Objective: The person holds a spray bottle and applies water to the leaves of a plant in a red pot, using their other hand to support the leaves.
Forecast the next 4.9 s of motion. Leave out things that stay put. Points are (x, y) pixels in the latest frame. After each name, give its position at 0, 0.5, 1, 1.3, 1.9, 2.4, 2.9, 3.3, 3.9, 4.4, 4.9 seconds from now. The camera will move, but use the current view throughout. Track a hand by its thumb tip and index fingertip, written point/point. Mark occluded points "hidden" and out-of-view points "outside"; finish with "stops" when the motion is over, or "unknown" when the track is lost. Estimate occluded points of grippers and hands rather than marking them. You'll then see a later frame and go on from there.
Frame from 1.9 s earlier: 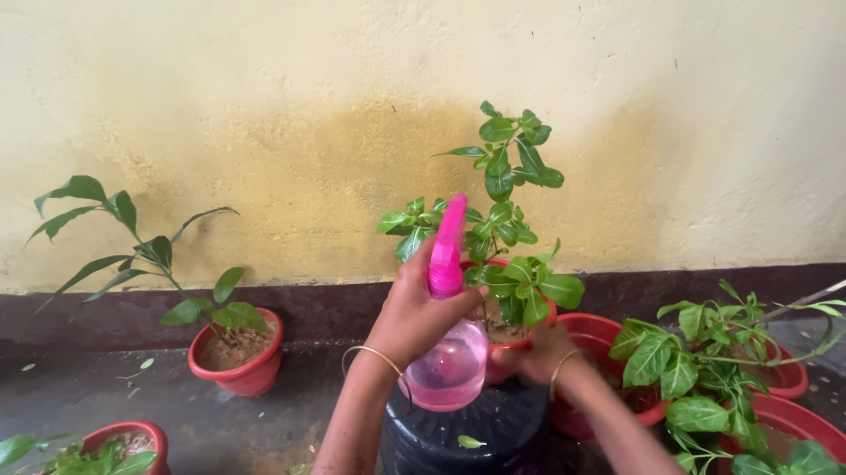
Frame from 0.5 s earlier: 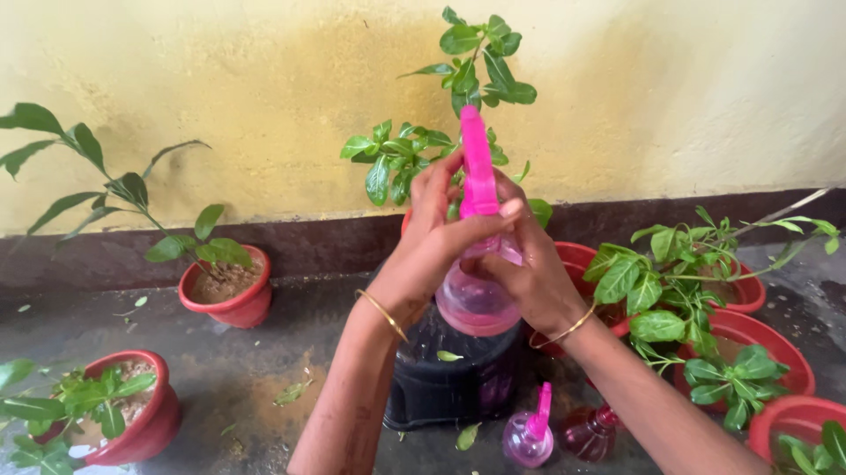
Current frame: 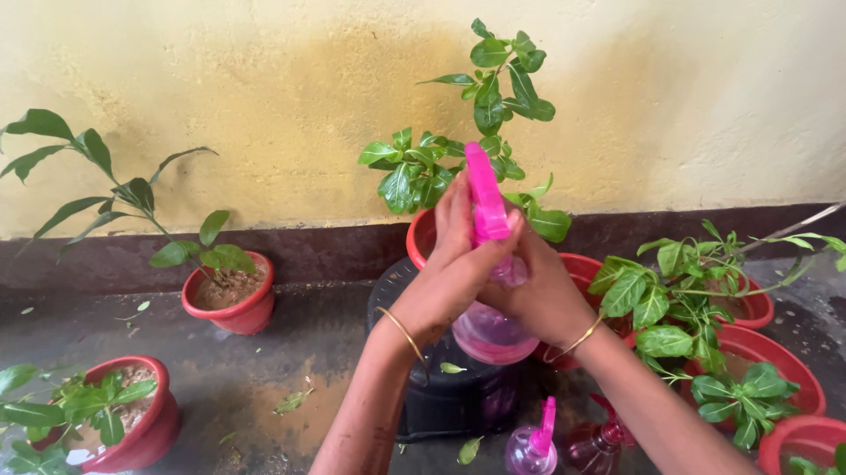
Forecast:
pink spray bottle: (493, 274) (501, 287) (491, 320) (494, 331) (490, 331) (484, 331) (480, 328) (482, 330) (494, 315) (494, 312) (493, 319)
left hand: (518, 220)/(469, 161) (445, 214)/(464, 195) (413, 212)/(439, 205) (406, 217)/(416, 215) (377, 219)/(393, 212) (414, 227)/(409, 229) (438, 243)/(428, 242) (435, 236)/(432, 228) (412, 207)/(422, 184) (420, 212)/(455, 202) (415, 219)/(452, 212)
right hand: (462, 285)/(485, 197) (484, 288)/(493, 202) (472, 311)/(458, 246) (470, 317)/(457, 262) (468, 320)/(450, 271) (461, 321)/(445, 267) (454, 316)/(441, 259) (458, 318)/(443, 264) (469, 291)/(475, 251) (470, 292)/(459, 252) (467, 302)/(455, 267)

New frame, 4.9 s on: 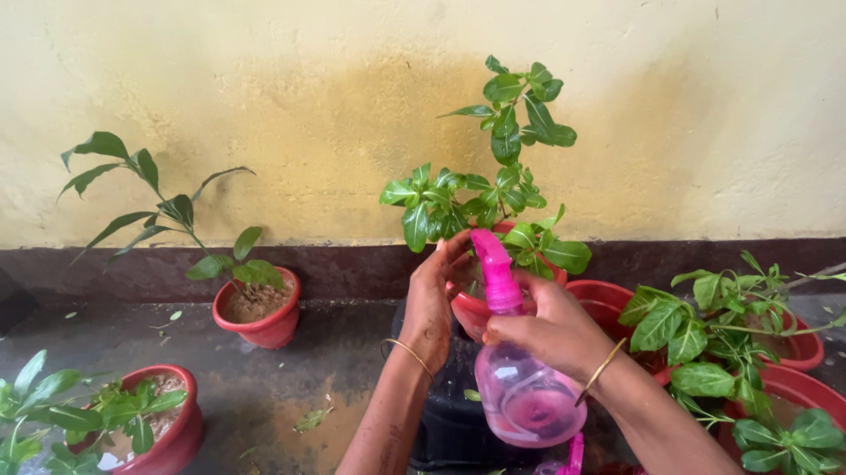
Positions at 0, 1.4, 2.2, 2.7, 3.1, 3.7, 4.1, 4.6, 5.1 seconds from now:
pink spray bottle: (517, 346) (510, 354) (516, 337) (515, 335) (499, 350) (500, 352) (498, 354) (497, 353) (492, 357)
left hand: (440, 240)/(478, 235) (432, 248)/(453, 235) (434, 250)/(454, 238) (443, 264)/(453, 237) (399, 249)/(384, 218) (414, 217)/(427, 200) (431, 227)/(420, 211) (435, 228)/(422, 224) (424, 225)/(437, 232)
right hand: (491, 327)/(479, 290) (487, 337)/(478, 295) (496, 314)/(501, 277) (490, 313)/(497, 273) (470, 334)/(469, 296) (477, 339)/(468, 294) (471, 343)/(461, 285) (469, 341)/(455, 274) (464, 348)/(449, 279)

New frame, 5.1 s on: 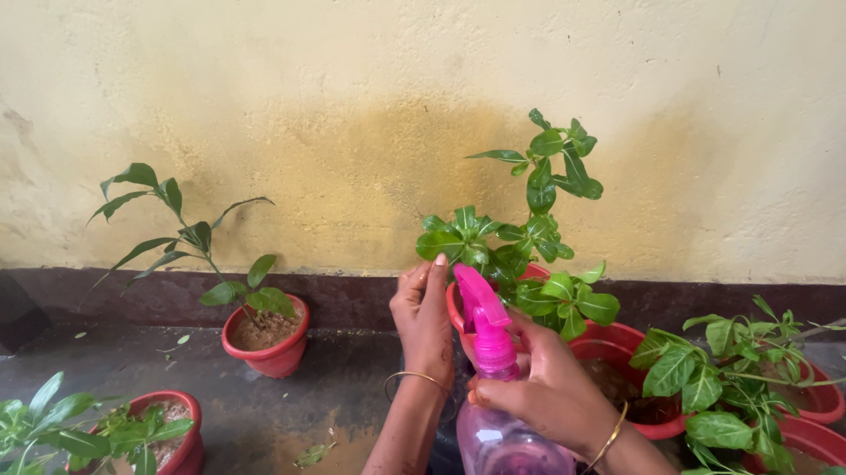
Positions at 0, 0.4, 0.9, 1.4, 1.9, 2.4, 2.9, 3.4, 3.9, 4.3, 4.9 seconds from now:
pink spray bottle: (505, 397) (505, 395) (503, 397) (516, 398) (514, 396) (520, 392) (529, 397) (534, 388) (530, 390) stops
left hand: (439, 260)/(451, 267) (428, 258)/(432, 251) (459, 265)/(456, 255) (457, 269)/(453, 257) (455, 272)/(450, 257) (468, 276)/(454, 263) (462, 275)/(460, 265) (467, 282)/(475, 259) (475, 279)/(478, 258) (472, 280)/(472, 259) (436, 259)/(459, 245)
right hand: (478, 387)/(464, 316) (474, 383)/(459, 318) (479, 391)/(459, 316) (484, 384)/(468, 330) (486, 384)/(466, 329) (496, 377)/(481, 328) (497, 380)/(488, 333) (503, 370)/(492, 330) (499, 377)/(489, 331) (495, 379)/(482, 329) (497, 382)/(482, 325)

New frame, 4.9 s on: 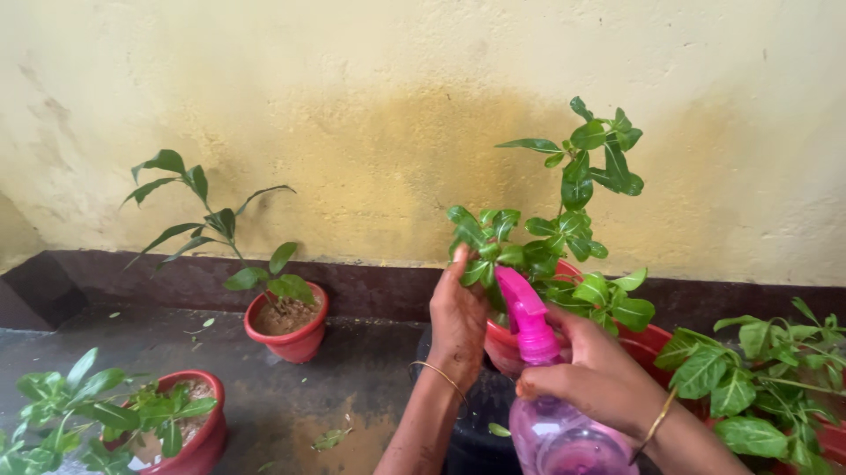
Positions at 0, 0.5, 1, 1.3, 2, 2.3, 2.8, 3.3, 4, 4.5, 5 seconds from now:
pink spray bottle: (550, 389) (551, 393) (548, 397) (546, 399) (552, 403) (556, 400) (554, 399) (564, 388) (567, 399) stops
left hand: (459, 251)/(482, 237) (419, 256)/(453, 239) (453, 269)/(452, 259) (443, 261)/(410, 234) (480, 277)/(473, 265) (483, 277)/(484, 273) (492, 282)/(492, 273) (500, 286)/(506, 273) stops
right hand: (520, 377)/(504, 319) (522, 386)/(502, 324) (516, 388)/(493, 323) (515, 391)/(493, 325) (500, 369)/(514, 300) (518, 372)/(520, 293) (518, 375)/(501, 301) (532, 368)/(550, 291) (528, 369)/(527, 309) (536, 372)/(544, 315) (528, 377)/(538, 309)

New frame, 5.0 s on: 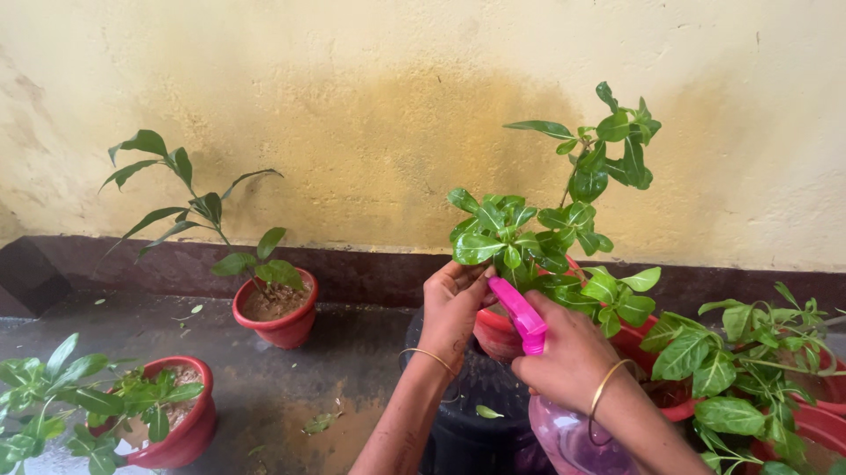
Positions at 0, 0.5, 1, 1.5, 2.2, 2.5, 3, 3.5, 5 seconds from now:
pink spray bottle: (555, 380) (562, 379) (560, 383) (558, 376) (551, 379) (561, 372) (573, 367) (573, 365) (566, 376)
left hand: (491, 269)/(496, 257) (491, 271)/(495, 261) (492, 273)/(496, 259) (493, 273)/(497, 263) (482, 267)/(477, 249) (453, 250)/(445, 243) (433, 242)/(430, 241) (477, 246)/(476, 233) (487, 253)/(479, 227)
right hand: (519, 358)/(530, 292) (533, 353)/(544, 285) (524, 354)/(522, 298) (532, 349)/(532, 308) (513, 352)/(513, 294) (526, 347)/(521, 260) (536, 340)/(527, 264) (536, 335)/(532, 271) (528, 345)/(516, 282)

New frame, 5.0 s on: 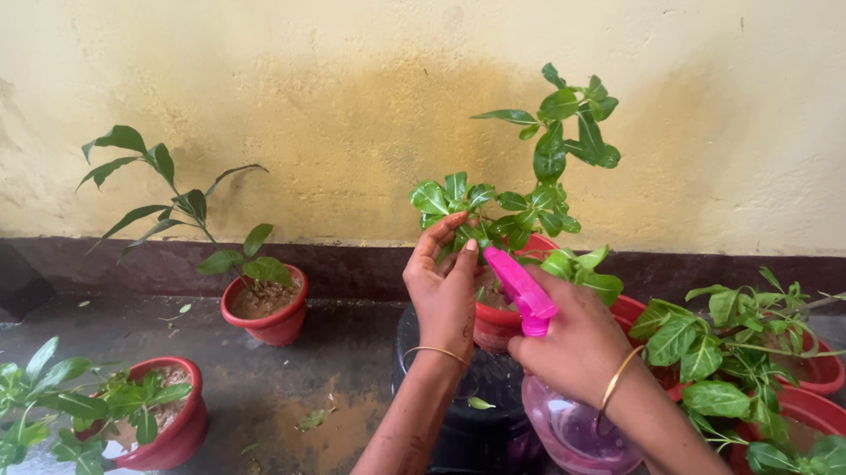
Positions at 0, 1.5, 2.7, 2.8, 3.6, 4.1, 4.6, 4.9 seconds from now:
pink spray bottle: (554, 363) (555, 371) (557, 367) (557, 368) (556, 376) (559, 370) (572, 365) (572, 361)
left hand: (474, 242)/(465, 216) (482, 257)/(468, 215) (490, 250)/(466, 228) (491, 249)/(455, 229) (488, 252)/(493, 254) (488, 256)/(484, 257) (495, 261)/(484, 250) (495, 261)/(486, 244)
right hand: (516, 333)/(503, 270) (523, 343)/(517, 274) (526, 340)/(517, 275) (526, 343)/(518, 276) (524, 348)/(512, 290) (529, 339)/(516, 277) (541, 331)/(535, 283) (538, 327)/(525, 266)

